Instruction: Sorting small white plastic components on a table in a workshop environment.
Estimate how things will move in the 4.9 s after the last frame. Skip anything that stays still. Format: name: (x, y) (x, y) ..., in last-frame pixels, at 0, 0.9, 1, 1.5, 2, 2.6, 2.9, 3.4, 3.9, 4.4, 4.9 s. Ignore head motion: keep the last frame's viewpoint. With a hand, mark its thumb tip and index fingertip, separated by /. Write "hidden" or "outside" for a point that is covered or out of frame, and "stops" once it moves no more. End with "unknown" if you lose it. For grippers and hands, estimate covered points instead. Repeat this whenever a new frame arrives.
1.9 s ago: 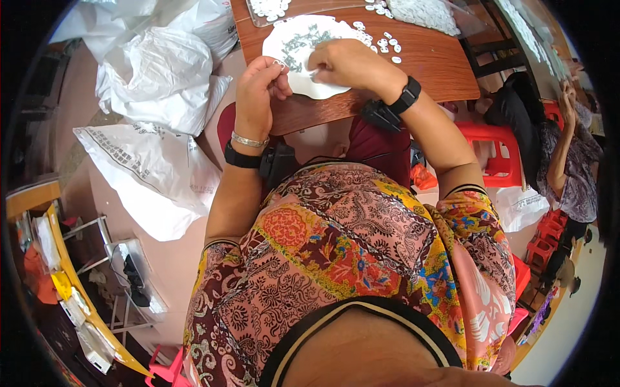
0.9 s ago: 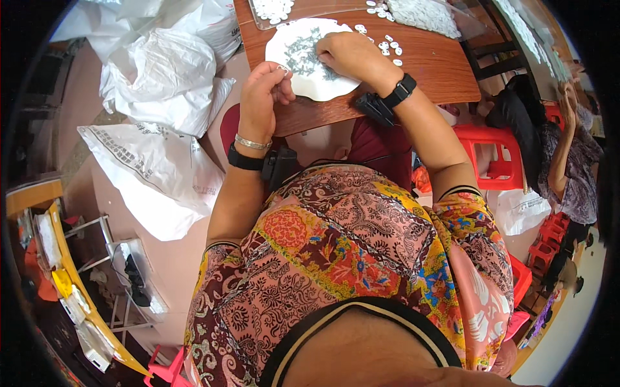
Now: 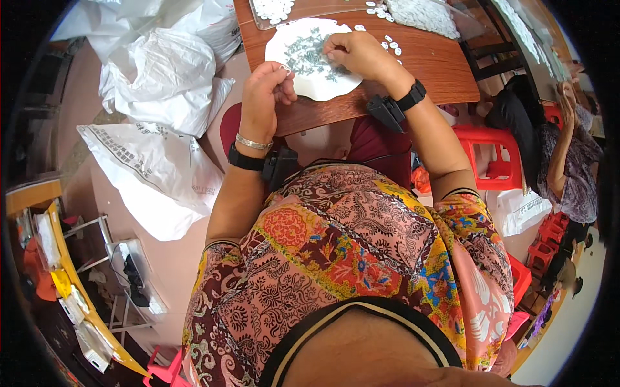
small white plastic base: (286, 69) (311, 54) (315, 53) (325, 61) (309, 54) (303, 48) (318, 58) (311, 54) (304, 53) (315, 60) (302, 52)
left hand: (282, 70)/(290, 76) (309, 57)/(314, 65) (313, 57)/(319, 64) (323, 68)/(323, 67) (308, 56)/(316, 61) (300, 52)/(309, 54) (315, 61)/(318, 62) (310, 58)/(317, 61) (304, 56)/(310, 61) (315, 63)/(319, 69) (300, 54)/(308, 60)
right hand: (330, 53)/(330, 52) (333, 42)/(329, 48) (335, 40)/(333, 50) (326, 52)/(334, 62) (323, 58)/(319, 57) (320, 52)/(319, 58) (321, 50)/(322, 60) (321, 56)/(321, 64) (321, 62)/(321, 64) (323, 61)/(325, 68) (328, 63)/(327, 60)

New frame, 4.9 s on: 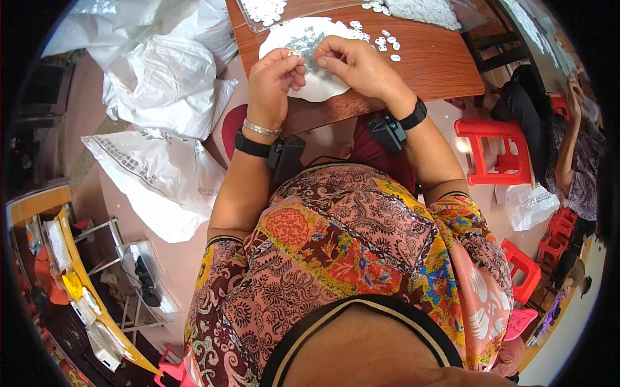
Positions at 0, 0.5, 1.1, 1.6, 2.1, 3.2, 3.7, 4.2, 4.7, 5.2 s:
small white plastic base: (294, 54) (288, 53) (276, 55) hidden hidden (312, 57) (321, 58) (324, 62) (321, 68) (299, 66)
left hand: (293, 56)/(301, 62) (285, 55)/(293, 60) (271, 58)/(282, 61) unknown
right hand: (322, 63)/(322, 60) (329, 64)/(328, 62) (315, 73)/(312, 71) (321, 58)/(320, 57) (326, 70)/(327, 68) (333, 58)/(333, 59) (334, 59)/(332, 61) (334, 59)/(334, 63) (329, 67)/(332, 68) (352, 25)/(350, 21)

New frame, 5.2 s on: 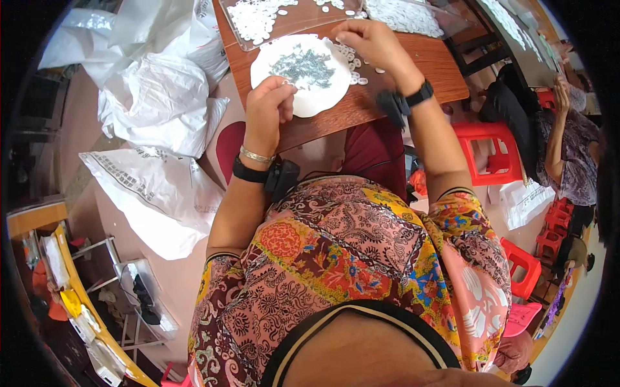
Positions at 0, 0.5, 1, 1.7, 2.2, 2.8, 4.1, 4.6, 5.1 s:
small white plastic base: (290, 82) (288, 85) (291, 85) (294, 73) (299, 78) (297, 80) (305, 85) stops
white oval two-hole plastic cap: hidden hidden (345, 25) (305, 58) (303, 67) (306, 65) (305, 78) (306, 80) (306, 84)
left hand: (291, 87)/(295, 93) (286, 88)/(291, 94) (289, 87)/(294, 94) (291, 76)/(301, 80) (294, 80)/(307, 83) (293, 82)/(302, 88) (299, 84)/(307, 91) (298, 82)/(308, 92) unknown
right hand: (339, 40)/(337, 36) (343, 37)/(343, 34) (347, 26)/(348, 24) (314, 59)/(301, 49) (307, 64)/(298, 60) (314, 65)/(308, 59) (310, 88)/(306, 75) (306, 91)/(300, 73) (305, 90)/(299, 76)

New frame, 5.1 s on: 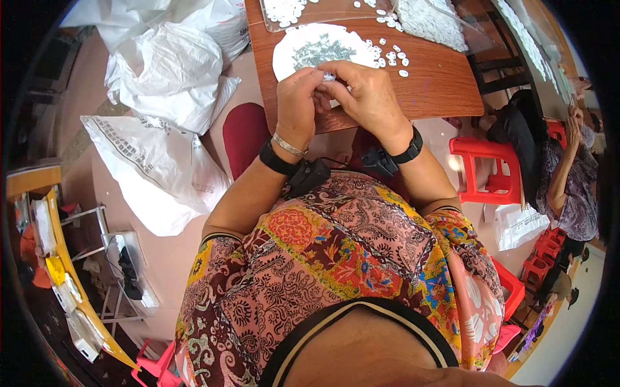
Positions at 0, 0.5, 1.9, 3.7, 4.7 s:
small white plastic base: (328, 79) (334, 67) hidden hidden hidden
white oval two-hole plastic cap: (328, 76) (335, 64) hidden hidden hidden
small white plastic base: hidden hidden (376, 32) (284, 77) (318, 76)
right hand: (326, 83)/(323, 68) (341, 67)/(339, 51) (372, 41)/(375, 38) (333, 69)/(333, 68) (336, 69)/(334, 69)

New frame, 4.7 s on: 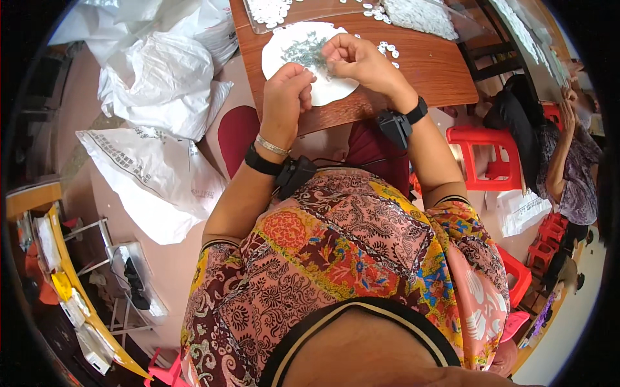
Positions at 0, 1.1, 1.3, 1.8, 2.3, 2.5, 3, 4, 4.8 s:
small white plastic base: (311, 74) (324, 75) (325, 74) (324, 79) (312, 78) (315, 79) (319, 80) (337, 69) (335, 72)
white oval two-hole plastic cap: hidden (396, 54) (396, 54) (396, 54) (396, 54) (394, 54) (401, 50) (349, 58) (341, 65)
left hand: (306, 73)/(313, 80) (321, 78)/(321, 88) (322, 80)/(321, 89) (324, 85)/(322, 93) (307, 79)/(310, 86) (311, 81)/(314, 88) (315, 80)/(317, 88) (337, 71)/(338, 81) (333, 71)/(337, 80)
right hand: (329, 65)/(327, 65) (335, 66)/(332, 73) (332, 69)/(330, 76) (329, 77)/(335, 84) (404, 51)/(404, 50) (392, 55)/(396, 51) (397, 50)/(400, 46) (355, 62)/(348, 54) (344, 76)/(337, 61)

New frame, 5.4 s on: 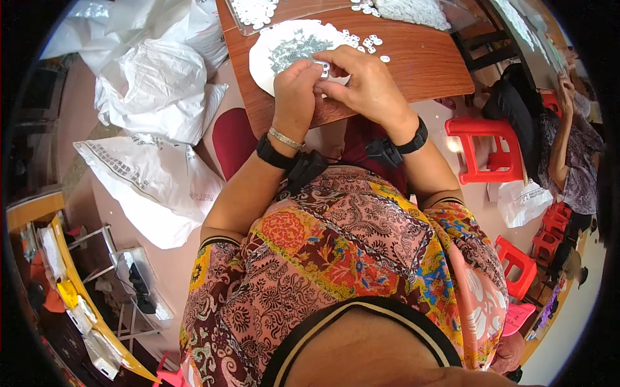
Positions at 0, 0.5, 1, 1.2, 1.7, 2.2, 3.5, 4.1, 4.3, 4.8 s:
small white plastic base: (324, 74) (322, 73) outside hidden hidden hidden hidden hidden hidden hidden
white oval two-hole plastic cap: (324, 67) (322, 70) outside hidden hidden hidden hidden hidden hidden hidden
small white plastic base: hidden hidden hidden hidden (368, 42) (347, 36) (279, 72) (286, 72) (291, 73) (296, 72)
left hand: (318, 65)/(326, 77) (311, 66)/(321, 82) (296, 68)/(311, 75) (291, 69)/(305, 75) (291, 71)/(305, 78) (295, 72)/(309, 78) (273, 73)/(280, 80) (281, 74)/(289, 81) (286, 76)/(294, 83) (293, 74)/(301, 82)
right hand: (327, 79)/(320, 58) (322, 77)/(318, 66) outside outside (372, 50)/(372, 46) (354, 41)/(352, 42) (316, 55)/(317, 50) (315, 49)/(324, 52) (312, 47)/(330, 61) (310, 55)/(312, 65)

